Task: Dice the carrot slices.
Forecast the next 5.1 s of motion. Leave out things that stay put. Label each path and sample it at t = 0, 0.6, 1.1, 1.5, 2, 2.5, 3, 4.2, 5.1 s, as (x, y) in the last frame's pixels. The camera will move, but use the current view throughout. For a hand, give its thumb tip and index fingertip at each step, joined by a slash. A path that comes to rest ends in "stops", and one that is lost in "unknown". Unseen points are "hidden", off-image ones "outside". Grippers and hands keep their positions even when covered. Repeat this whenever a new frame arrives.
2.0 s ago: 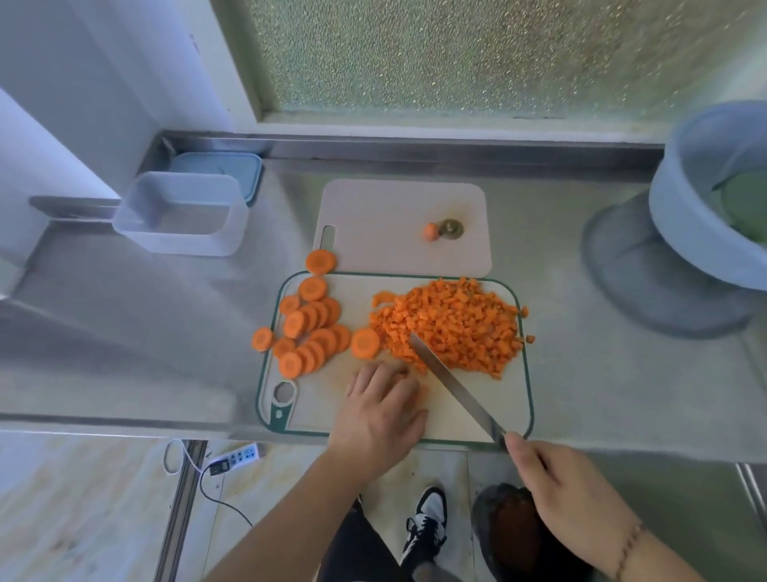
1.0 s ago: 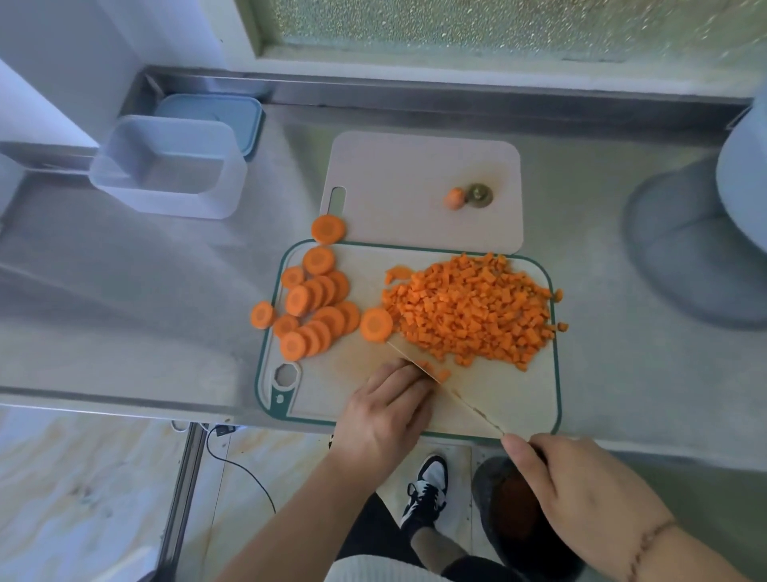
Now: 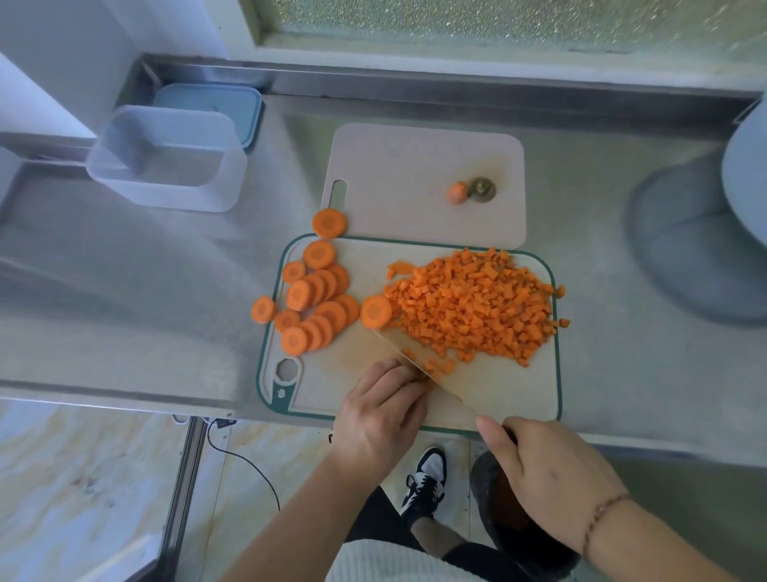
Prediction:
cleaver with black handle: (441, 386) (433, 378) (425, 391) (433, 402) (430, 387) (399, 383) (429, 422) (443, 390) (430, 391)
bunch of carrot strips: (428, 373) (426, 375) (418, 376) (417, 375) (405, 382) (415, 374) (417, 368) hidden hidden
round carrot slice: (376, 312) (376, 312) (376, 312) (376, 312) (376, 312) (376, 312) (376, 312) (405, 375) (400, 369)
left hand: (420, 384)/(421, 380) (414, 386)/(415, 384) (412, 386)/(412, 384) (405, 389)/(406, 389) (394, 392)/(393, 391) (397, 389)/(396, 391) (339, 290)/(341, 274) (401, 379)/(399, 375) (393, 388)/(394, 389)
right hand: (485, 415)/(509, 461) (474, 407)/(500, 457) (467, 423)/(494, 469) (481, 435)/(511, 487) (475, 421)/(508, 478) (439, 417)/(472, 465) (474, 436)/(528, 476) (495, 418)/(523, 463) (476, 416)/(514, 464)

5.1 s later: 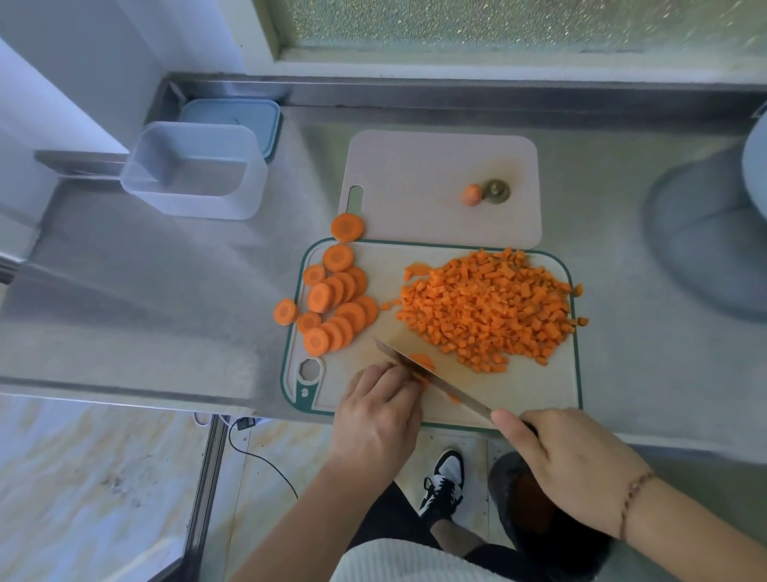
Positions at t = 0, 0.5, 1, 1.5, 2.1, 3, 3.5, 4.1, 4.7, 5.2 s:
cleaver with black handle: (451, 389) (442, 396) (436, 400) (501, 312) (516, 353) (519, 364) (477, 376) (464, 389) (454, 388) (466, 391)
left hand: (413, 387)/(414, 388) (408, 398)/(409, 398) (406, 403)/(411, 405) (478, 325)/(470, 324) (478, 331)/(467, 327) (416, 382)/(422, 355) (430, 368)/(420, 361) (406, 376)/(410, 365) (425, 383)/(428, 375) (424, 385)/(424, 383)
right hand: (497, 412)/(536, 461) (489, 418)/(533, 466) (481, 427)/(522, 474) (537, 335)/(565, 401) (518, 388)/(556, 395) (583, 419)/(606, 458) (526, 413)/(554, 465) (515, 426)/(535, 472) (504, 420)/(521, 463) (522, 427)/(538, 471)

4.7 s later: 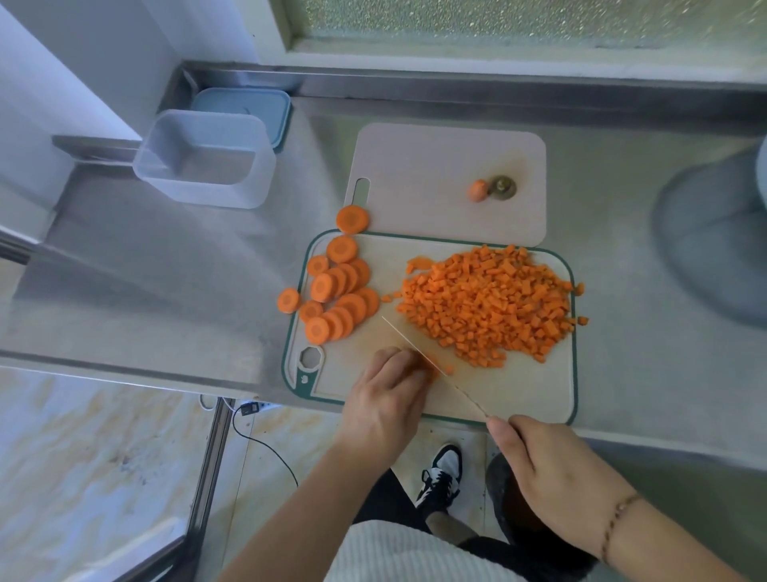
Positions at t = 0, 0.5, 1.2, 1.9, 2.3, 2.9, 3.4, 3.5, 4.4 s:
cleaver with black handle: (449, 380) (460, 384) (457, 399) (440, 402) (456, 412) (466, 355) (476, 336) (477, 348) (468, 393)
round carrot slice: (352, 220) (352, 220) (352, 220) (352, 220) (352, 220) (350, 219) (367, 225) (388, 277) hidden
left hand: (422, 375)/(425, 368) (421, 377)/(421, 375) (410, 375)/(412, 378) (407, 383)/(411, 381) (372, 390)/(378, 385) (335, 235)/(330, 215) (354, 215)/(365, 204) (369, 265)/(381, 254) (422, 373)/(420, 365)
right hand: (496, 413)/(512, 456) (513, 420)/(528, 464) (508, 430)/(529, 479) (484, 429)/(508, 472) (512, 445)/(539, 492) (508, 367)/(517, 421) (533, 355)/(519, 409) (526, 374)/(510, 403) (515, 418)/(531, 460)

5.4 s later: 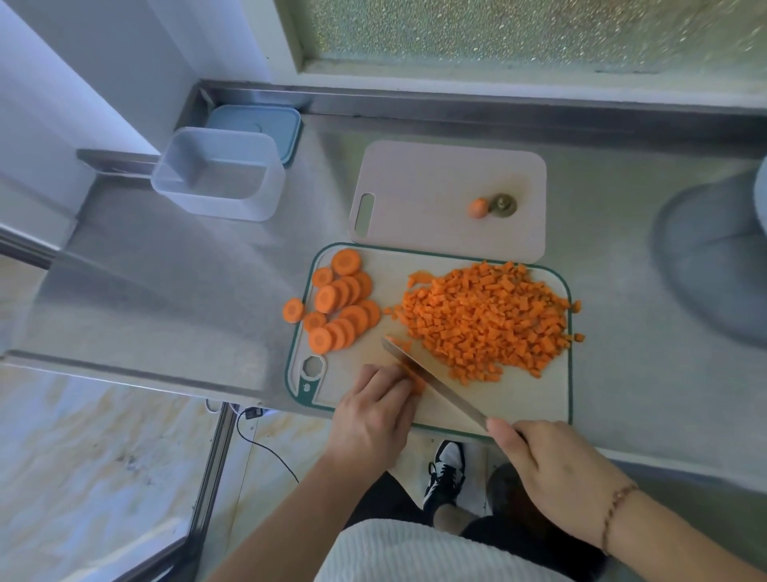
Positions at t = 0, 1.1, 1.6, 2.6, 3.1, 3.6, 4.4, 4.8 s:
cleaver with black handle: (451, 396) (456, 425) (443, 423) (510, 400) (518, 410) (486, 422) (457, 408) (445, 402)
left hand: (412, 389)/(412, 385) (402, 389)/(407, 391) (397, 395)/(401, 396) (370, 340)/(390, 334) (404, 358)/(414, 354) (418, 392)/(413, 375) (419, 388)/(404, 366) (421, 387)/(421, 382)
right hand: (492, 417)/(520, 470) (505, 447)/(532, 500) (496, 446)/(517, 501) (561, 444)/(584, 493) (568, 444)/(604, 510) (549, 473)/(509, 472) (511, 446)/(510, 477) (479, 431)/(487, 460)

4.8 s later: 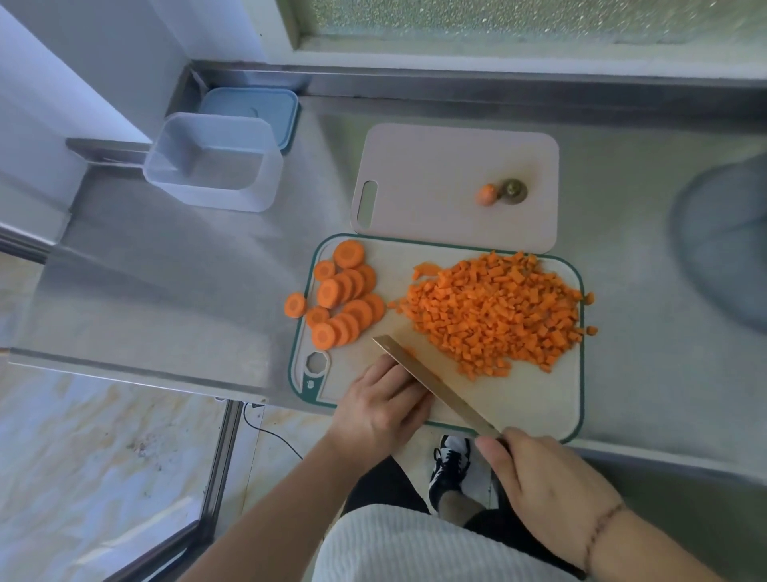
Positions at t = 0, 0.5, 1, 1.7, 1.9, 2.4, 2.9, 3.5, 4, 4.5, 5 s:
cleaver with black handle: (453, 401) (470, 412) (443, 380) (456, 398) (458, 414) (448, 386) (434, 403) (431, 401) (438, 410) (470, 395) (463, 403)
round carrot slice: (424, 381) (430, 379) (427, 375) (419, 375) (419, 371) (413, 369) (417, 370) (418, 367) (416, 366) (424, 366) hidden
left hand: (427, 383)/(427, 378) (427, 379)/(422, 381) (427, 378)/(419, 389) (419, 388)/(418, 386) (416, 389)/(414, 388) (412, 393)/(413, 383) (412, 386)/(410, 389) (400, 386)/(404, 392) (398, 389)/(397, 391) (406, 372)/(399, 378) (391, 360)/(394, 352)
right hand: (489, 432)/(496, 458) (527, 452)/(507, 472) (489, 411)/(500, 452) (504, 428)/(520, 481) (508, 448)/(529, 498) (493, 413)/(512, 465) (480, 437)/(495, 480) (471, 430)/(494, 474) (487, 442)/(518, 489) (518, 424)/(550, 471) (512, 436)/(540, 484)

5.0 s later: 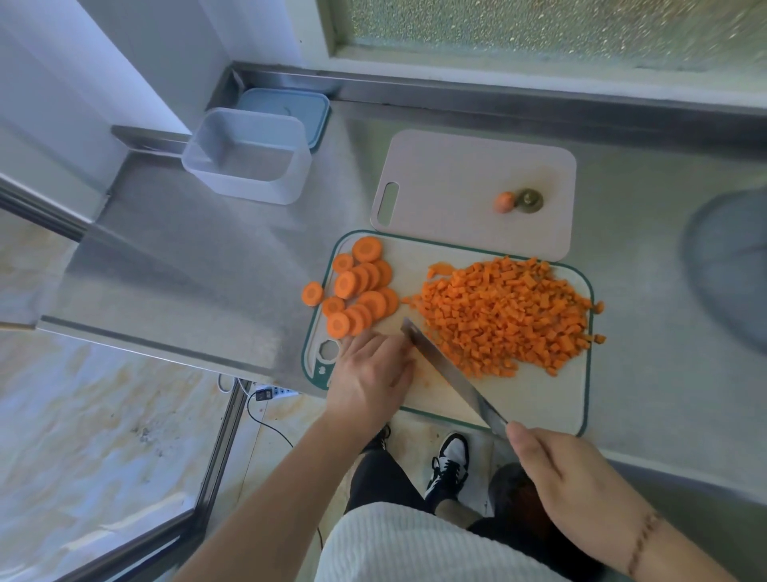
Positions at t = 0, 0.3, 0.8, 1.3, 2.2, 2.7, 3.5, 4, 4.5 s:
cleaver with black handle: (470, 394) (459, 395) (471, 398) (471, 401) (548, 324) (560, 288) (513, 337) (521, 319) (472, 313)
left hand: (402, 353)/(405, 345) (397, 361)/(402, 360) (378, 353)/(391, 351) (334, 327)/(350, 315) (371, 292)/(389, 288) (461, 239)/(507, 263) (518, 297)/(517, 283) (383, 261)/(401, 262) (384, 292)/(396, 283)
right hand: (516, 426)/(541, 477) (508, 427)/(523, 479) (525, 434)/(534, 479) (509, 460)/(497, 418) (592, 334)/(582, 392) (613, 304)/(577, 374) (507, 350)/(541, 360) (525, 353)/(550, 391) (481, 349)/(504, 400)

